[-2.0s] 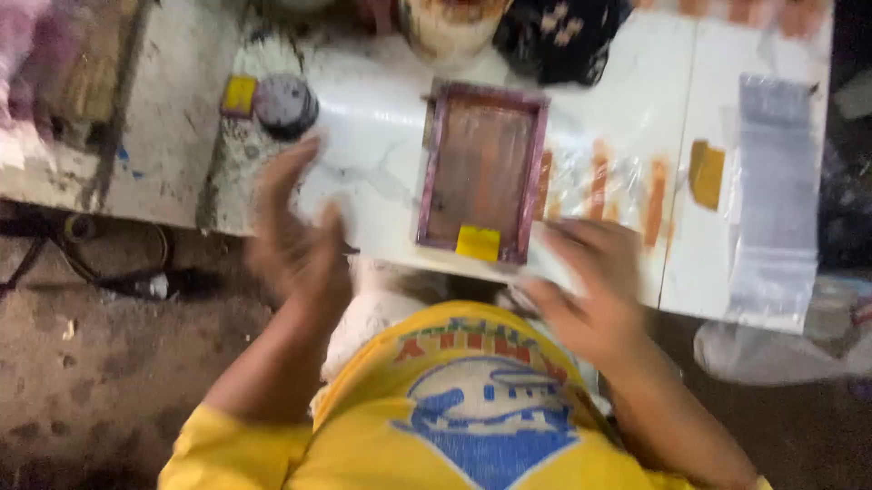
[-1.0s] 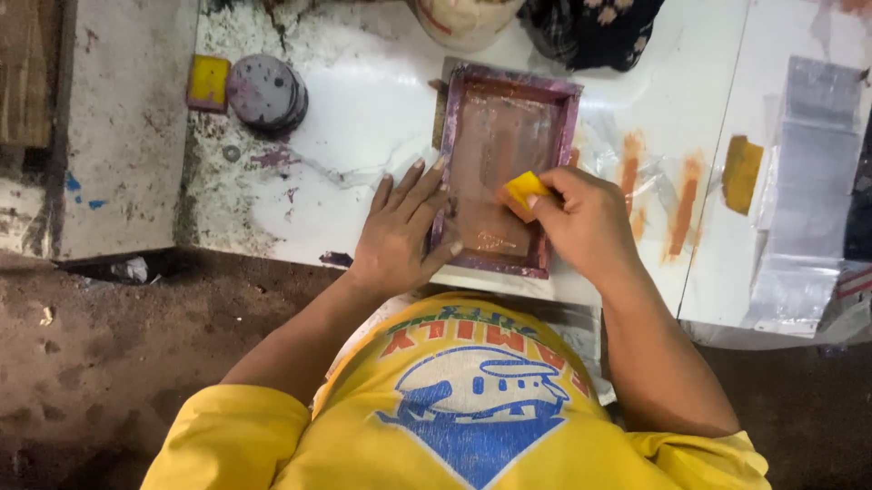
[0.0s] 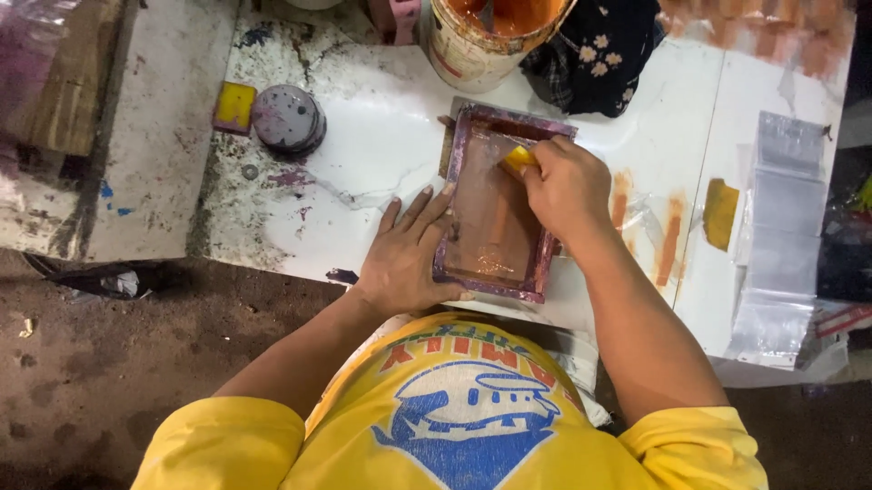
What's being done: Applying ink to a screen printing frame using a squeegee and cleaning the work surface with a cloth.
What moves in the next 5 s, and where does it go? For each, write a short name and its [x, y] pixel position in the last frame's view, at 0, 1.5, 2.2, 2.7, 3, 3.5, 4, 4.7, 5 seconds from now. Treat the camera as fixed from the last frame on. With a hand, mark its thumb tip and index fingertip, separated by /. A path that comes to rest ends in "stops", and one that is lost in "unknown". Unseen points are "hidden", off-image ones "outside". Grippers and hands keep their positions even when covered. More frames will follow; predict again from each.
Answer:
small yellow squeegee: [518, 161] [492, 264] [499, 171] [516, 144] [495, 177] [487, 248] [474, 157] [478, 271] [519, 188]
left hand: [470, 295]/[451, 217] [464, 287]/[450, 218] [467, 284]/[449, 222] [467, 282]/[451, 223] [468, 282]/[450, 220] [468, 283]/[450, 219] [468, 285]/[444, 199] [465, 292]/[441, 192] [465, 290]/[450, 202]
right hand: [526, 167]/[532, 164] [500, 266]/[511, 267] [507, 178]/[511, 179] [528, 155]/[533, 150] [505, 179]/[510, 187] [495, 263]/[500, 259] [484, 162]/[490, 169] [486, 269]/[490, 269] [534, 199]/[529, 194]

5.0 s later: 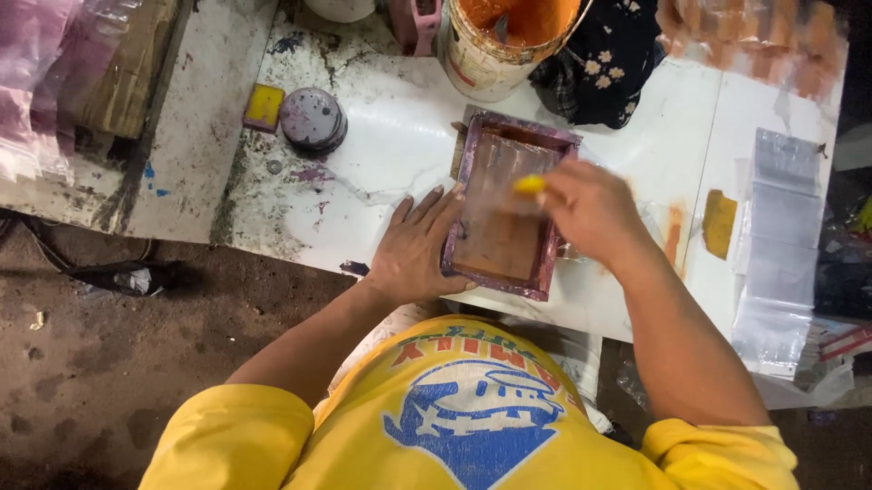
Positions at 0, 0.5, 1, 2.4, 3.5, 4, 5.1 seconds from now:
small yellow squeegee: [529, 185] [516, 168] [516, 145] [475, 271] [520, 160] [508, 181] [515, 162]
right hand: [543, 196]/[537, 192] [520, 176]/[523, 168] [524, 153]/[526, 143] [481, 270]/[492, 272] [526, 169]/[532, 167] [516, 185]/[524, 192] [521, 170]/[524, 163]

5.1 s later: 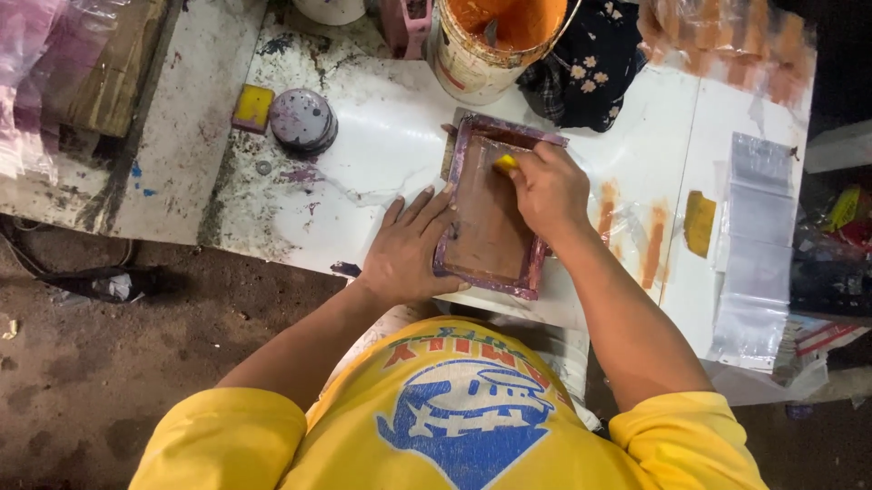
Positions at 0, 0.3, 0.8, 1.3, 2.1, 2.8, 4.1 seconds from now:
small yellow squeegee: [505, 163] [503, 151] [461, 222] [462, 264] [508, 164] [508, 149] [481, 221]
left hand: [468, 281]/[455, 211] [466, 282]/[455, 212] [466, 278]/[448, 195] [461, 286]/[452, 199] [461, 282]/[455, 214] stops
right hand: [511, 170]/[514, 164] [511, 158]/[513, 153] [466, 226]/[472, 231] [465, 265]/[474, 265] [514, 174]/[519, 168] [516, 160]/[518, 153] [488, 223]/[494, 229]

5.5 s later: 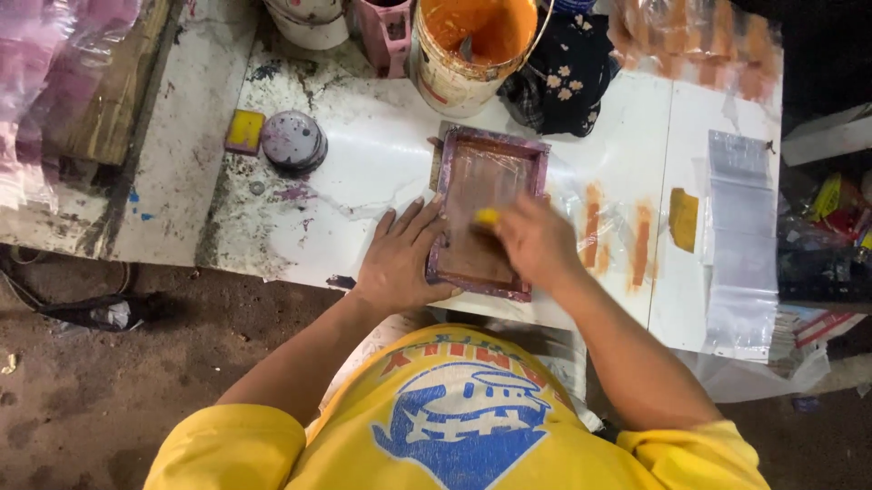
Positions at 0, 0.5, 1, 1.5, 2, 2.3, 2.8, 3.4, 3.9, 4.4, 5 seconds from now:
small yellow squeegee: [486, 218] [473, 211] [488, 191] [451, 251] [467, 272] [501, 170] [474, 272] [498, 155] [491, 155] [477, 264] [500, 160]
left hand: [455, 286]/[444, 223] [457, 286]/[446, 220] [454, 288]/[445, 222] [455, 291]/[435, 205] [459, 290]/[443, 216] [460, 288]/[445, 221] stops
right hand: [492, 224]/[495, 218] [481, 215]/[484, 217] [493, 200]/[496, 194] [453, 252]/[458, 256] [474, 273]/[483, 274] [510, 178]/[516, 178] [487, 284]/[483, 283] [505, 163]/[508, 154] [499, 160]/[499, 156] [485, 269]/[483, 268] [505, 170]/[506, 169]

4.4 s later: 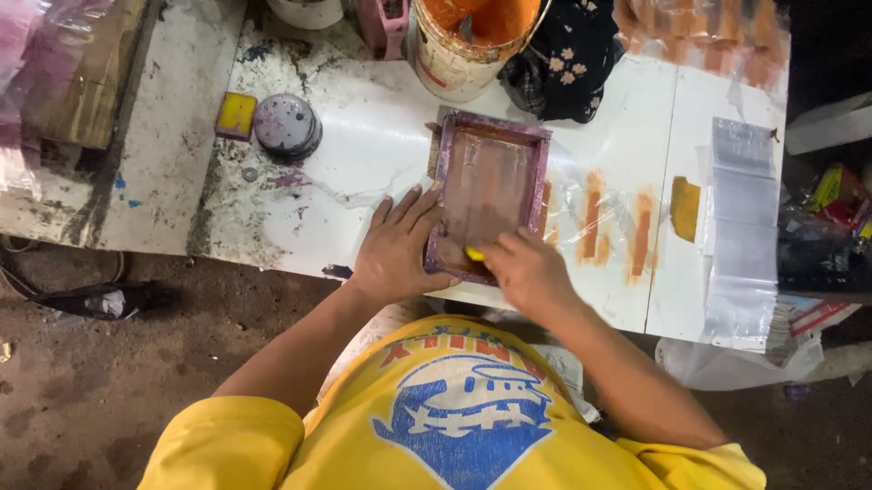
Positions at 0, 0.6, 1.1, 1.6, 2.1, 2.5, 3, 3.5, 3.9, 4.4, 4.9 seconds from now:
small yellow squeegee: [476, 253] [499, 147] [490, 161] [459, 144] [444, 252] [446, 262] [449, 255] [452, 236] [462, 265] [484, 263] [453, 245]
left hand: [452, 278]/[442, 211] [452, 278]/[442, 212] [453, 278]/[442, 210] [454, 283]/[432, 191] [454, 278]/[431, 187] [453, 279]/[431, 189] [454, 282]/[433, 191] [454, 281]/[441, 208] stops
right hand: [484, 259]/[482, 258] [504, 157]/[505, 157] [495, 171]/[502, 168] [466, 145]/[468, 151] [455, 257]/[459, 262] [456, 262]/[461, 268] [455, 253]/[472, 259] [460, 234]/[471, 238] [466, 257]/[477, 258] [484, 253]/[495, 255] [457, 244]/[473, 241]

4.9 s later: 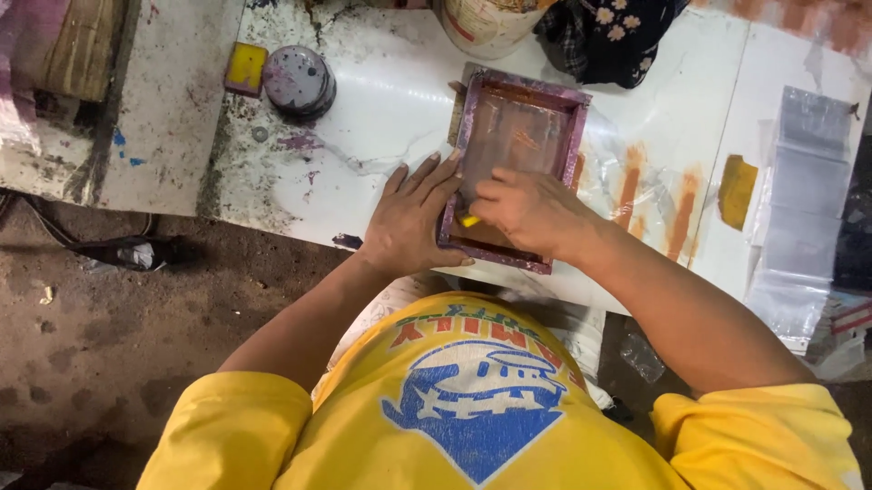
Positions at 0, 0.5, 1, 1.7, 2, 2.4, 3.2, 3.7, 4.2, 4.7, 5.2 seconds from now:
small yellow squeegee: [471, 220] [508, 174] [524, 126] [507, 165] [493, 238] [526, 107] [476, 244] [544, 123] [523, 162] [508, 224] [517, 128]
right hand: [476, 220]/[493, 218] [519, 185]/[527, 188] [531, 138]/[541, 140] [518, 170]/[524, 180] [499, 247]/[499, 246] [534, 118]/[535, 113] [488, 250]/[483, 249] [551, 138]/[552, 133] [532, 169]/[536, 170] [515, 236]/[520, 227] [525, 139]/[525, 137]

